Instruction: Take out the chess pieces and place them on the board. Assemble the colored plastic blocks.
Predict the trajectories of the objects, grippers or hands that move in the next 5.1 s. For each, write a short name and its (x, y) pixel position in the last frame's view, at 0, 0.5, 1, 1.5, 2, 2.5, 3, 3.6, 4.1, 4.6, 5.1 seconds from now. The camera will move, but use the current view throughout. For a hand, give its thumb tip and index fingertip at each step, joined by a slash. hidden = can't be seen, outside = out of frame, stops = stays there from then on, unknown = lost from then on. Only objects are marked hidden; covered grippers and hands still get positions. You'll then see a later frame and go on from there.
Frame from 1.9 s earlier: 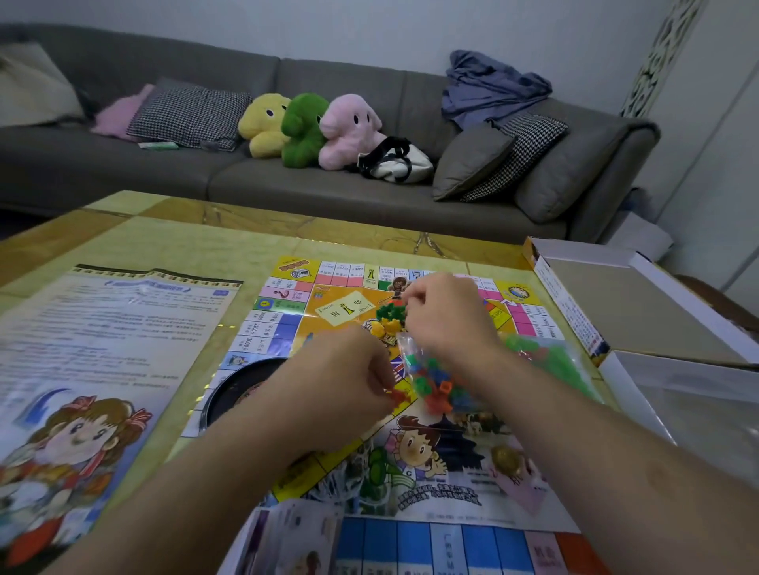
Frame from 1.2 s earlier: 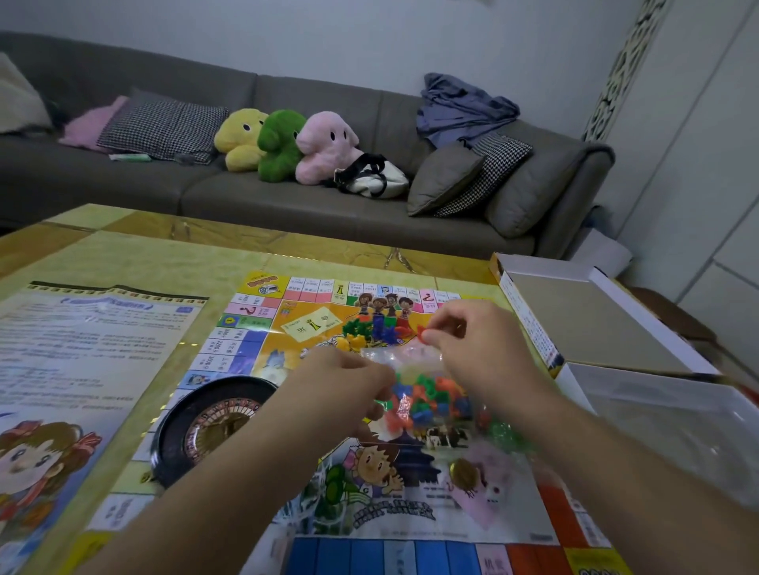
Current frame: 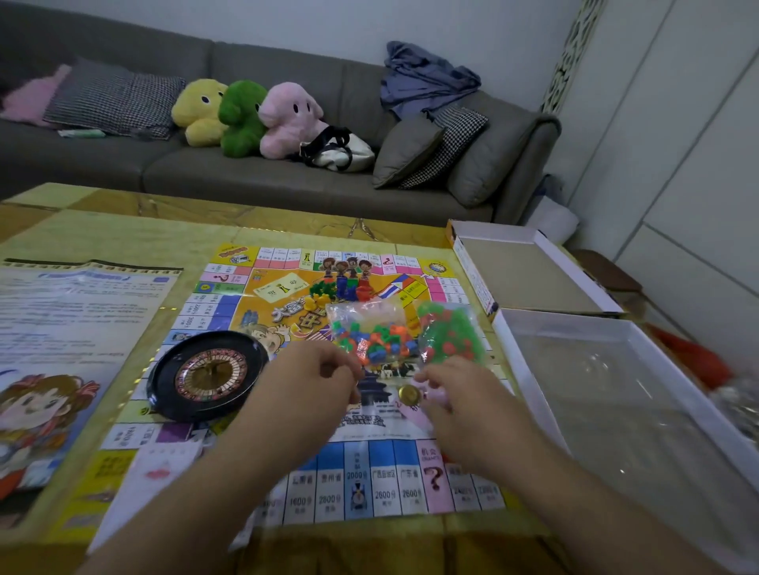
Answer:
gold coin: (409, 395) (409, 424) outside (185, 389) stops
small white die: hidden (429, 423) outside outside outside hidden hidden hidden hidden hidden (239, 373)
clear zip bag for colored blocks: (371, 333) (371, 333) (371, 333) (371, 333) (371, 333) (371, 333) (371, 333) (371, 333) (359, 332) (370, 303) (429, 384)
left hand: (343, 367)/(368, 377) (353, 404)/(378, 415) (354, 424)/(381, 444) (360, 460)/(376, 475) (364, 516)/(360, 520) (356, 489)/(348, 502) (352, 462)/(355, 475) (172, 374)/(173, 382) (221, 356)/(237, 360) (306, 363)/(317, 362) (363, 372)/(378, 385)
right hand: (423, 394)/(409, 370) (408, 431)/(392, 409) outside/(386, 569) outside/(401, 574) outside/(347, 568) outside (369, 486)/(358, 498) (227, 365)/(224, 345) (372, 359)/(371, 316) (398, 297)/(389, 301) (476, 384)/(459, 383)

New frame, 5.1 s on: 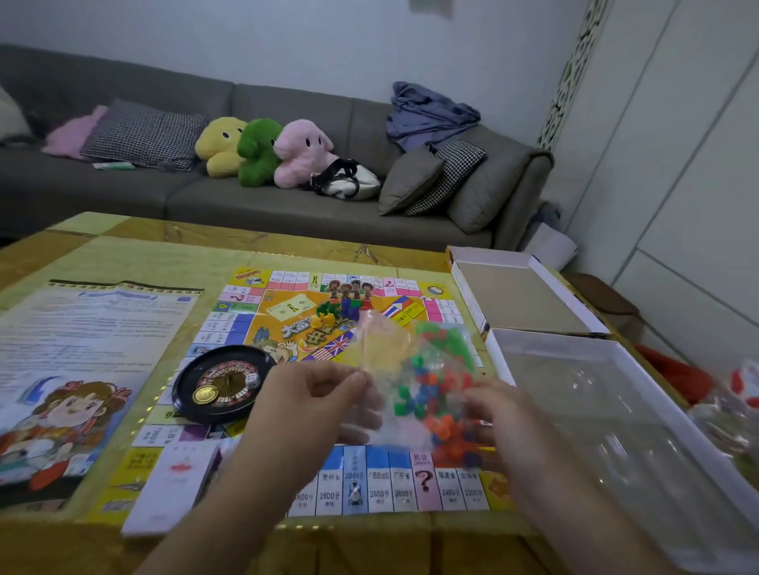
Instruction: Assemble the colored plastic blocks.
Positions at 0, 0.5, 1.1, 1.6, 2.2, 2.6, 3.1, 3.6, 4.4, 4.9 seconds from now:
clear zip bag for colored blocks: (417, 391) (430, 417) (420, 422) (430, 397) (416, 428) (391, 385) (394, 393) (388, 386) (393, 379) (399, 377)
left hand: (359, 378)/(371, 389) (463, 437)/(442, 447) (390, 405)/(386, 415) (435, 460)/(438, 470) (420, 450)/(450, 397) (369, 395)/(383, 342) (352, 391)/(342, 379) (354, 415)/(348, 387) (355, 377)/(353, 381) (347, 376)/(352, 383)
right hand: (459, 392)/(445, 392) (436, 409)/(442, 442) (438, 409)/(428, 437) (443, 411)/(448, 446) (468, 395)/(445, 405) (418, 446)/(415, 414) (442, 373)/(442, 393) (418, 336)/(419, 339) (432, 340)/(432, 340) (446, 322)/(444, 333)

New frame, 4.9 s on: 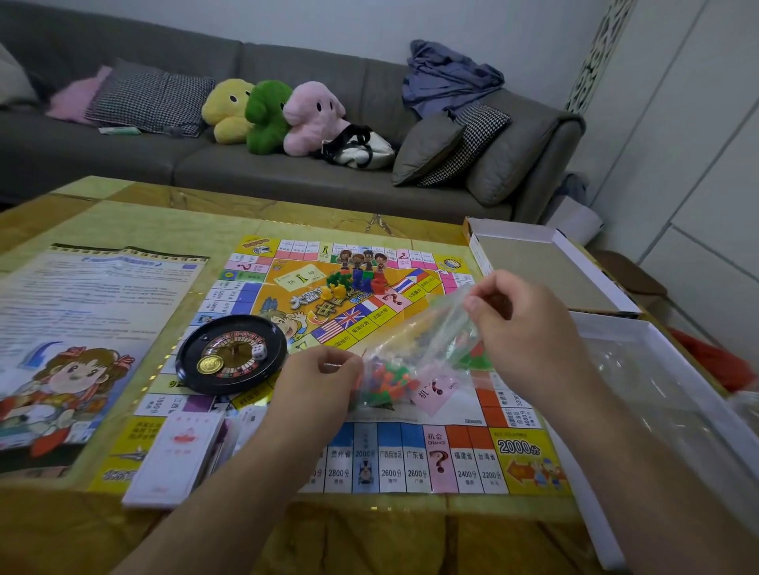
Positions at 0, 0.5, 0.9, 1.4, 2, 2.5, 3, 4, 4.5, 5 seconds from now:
clear zip bag for colored blocks: (415, 353) (425, 334) (443, 327) (440, 332) (421, 361) (420, 359) (617, 408) (696, 470) stops
left hand: (359, 351)/(365, 357) (354, 383)/(375, 361) (358, 384)/(373, 346) (383, 386)/(388, 353) (384, 353)/(380, 339) (372, 339)/(378, 328) (466, 432)/(479, 407) (364, 394)/(391, 389) (354, 372)/(380, 367) (335, 357)/(356, 350)
right hand: (470, 295)/(467, 306) (470, 286)/(464, 295) (495, 287)/(482, 291) (486, 301)/(473, 304) (481, 329)/(475, 344) (440, 353)/(472, 319) (655, 418)/(630, 370) (447, 338)/(454, 318) (448, 328)/(442, 303) (440, 309)/(438, 290)

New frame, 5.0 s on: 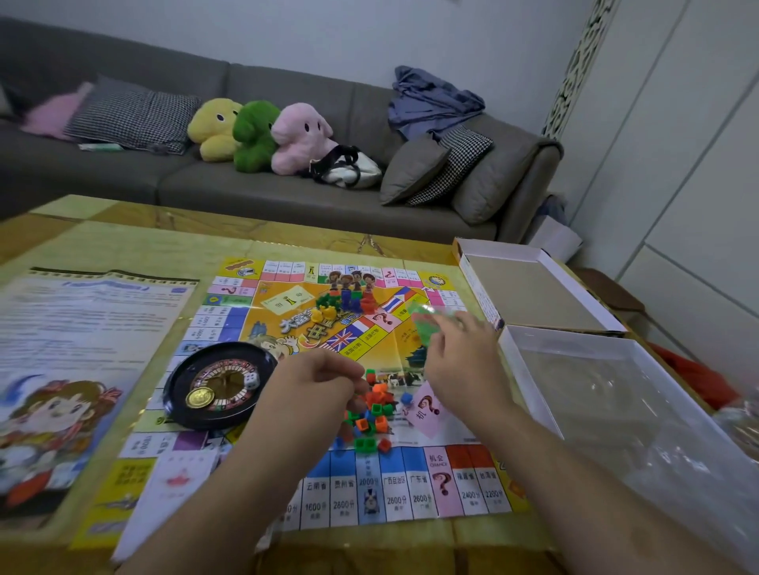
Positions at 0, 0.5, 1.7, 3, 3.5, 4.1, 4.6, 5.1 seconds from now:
small blue plastic block: (407, 398) (407, 398) (397, 412) hidden (353, 414) (367, 424) (371, 429) (365, 430)
left hand: (337, 387)/(359, 379) (321, 384)/(344, 378) (364, 394)/(374, 406) (308, 394)/(316, 381) (347, 428)/(353, 405) (367, 442)/(371, 414) (359, 440)/(371, 421) (362, 438)/(375, 423)
right hand: (438, 332)/(435, 313) (434, 366)/(443, 327) (402, 406)/(401, 402) (348, 429)/(339, 432) (370, 424)/(375, 414) (375, 430)/(376, 418) (378, 433)/(380, 426) (374, 428)/(372, 419)

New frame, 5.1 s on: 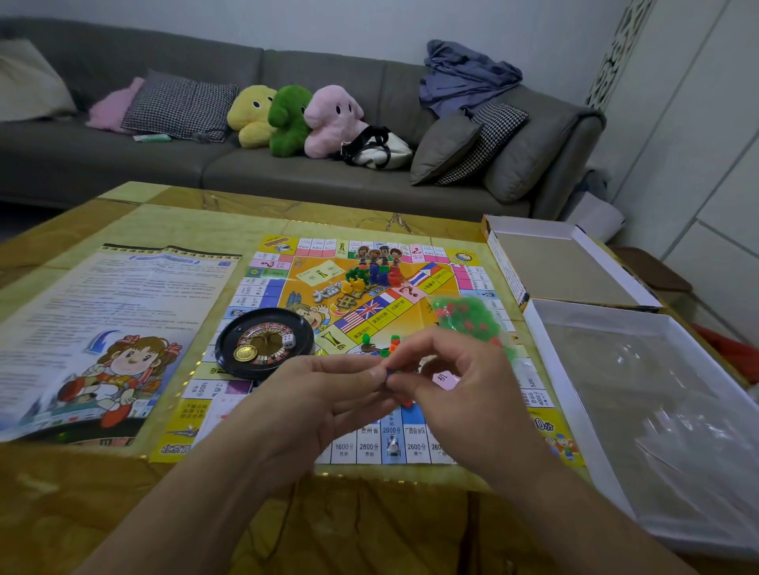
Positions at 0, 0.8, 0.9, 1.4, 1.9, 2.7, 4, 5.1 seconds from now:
small blue plastic block: (385, 375) hidden hidden hidden (411, 361) (415, 358) (411, 352) (411, 352)
small blue plastic block: hidden hidden hidden (413, 375) (415, 358) (426, 349) (437, 348) (422, 345)
left hand: (383, 383)/(396, 373) (352, 354)/(354, 348) (354, 354)/(357, 350) (365, 363)/(368, 358) (402, 374)/(405, 358) (410, 366)/(417, 355) (404, 362)/(407, 344) (414, 370)/(416, 345)
right hand: (394, 376)/(391, 365) (403, 377)/(386, 363) (406, 384)/(386, 364) (405, 378)/(398, 371) (422, 355)/(412, 360) (435, 353)/(422, 345) (424, 359)/(431, 341) (439, 354)/(420, 342)

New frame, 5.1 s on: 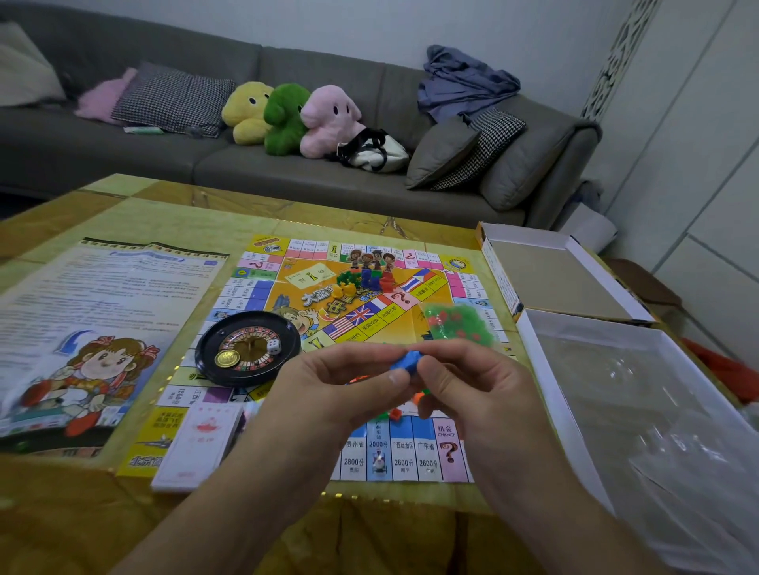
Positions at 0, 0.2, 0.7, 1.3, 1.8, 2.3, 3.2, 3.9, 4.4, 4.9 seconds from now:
small blue plastic block: (402, 365) (405, 367) (408, 365) (414, 361) (410, 370) (407, 361) (394, 394) (302, 353) (309, 362) (312, 363)
small blue plastic block: (414, 358) (417, 358) (417, 359) (421, 357) (413, 365) (414, 369) (396, 397) (302, 349) (311, 357) (312, 357)
left hand: (405, 386)/(408, 358) (407, 385)/(409, 357) (403, 380)/(405, 360) (406, 375)/(406, 355) (400, 385)/(402, 366) (398, 370)/(408, 361) (395, 378)/(407, 389) (313, 335)/(322, 337) (324, 343)/(330, 345) (324, 344)/(334, 346)
right hand: (431, 369)/(412, 354) (430, 367)/(413, 353) (428, 369)/(419, 354) (427, 372)/(415, 362) (414, 377)/(410, 371) (412, 383)/(420, 367) (398, 406)/(390, 384) (377, 385)/(366, 373) (359, 400)/(352, 392) (385, 393)/(358, 393)

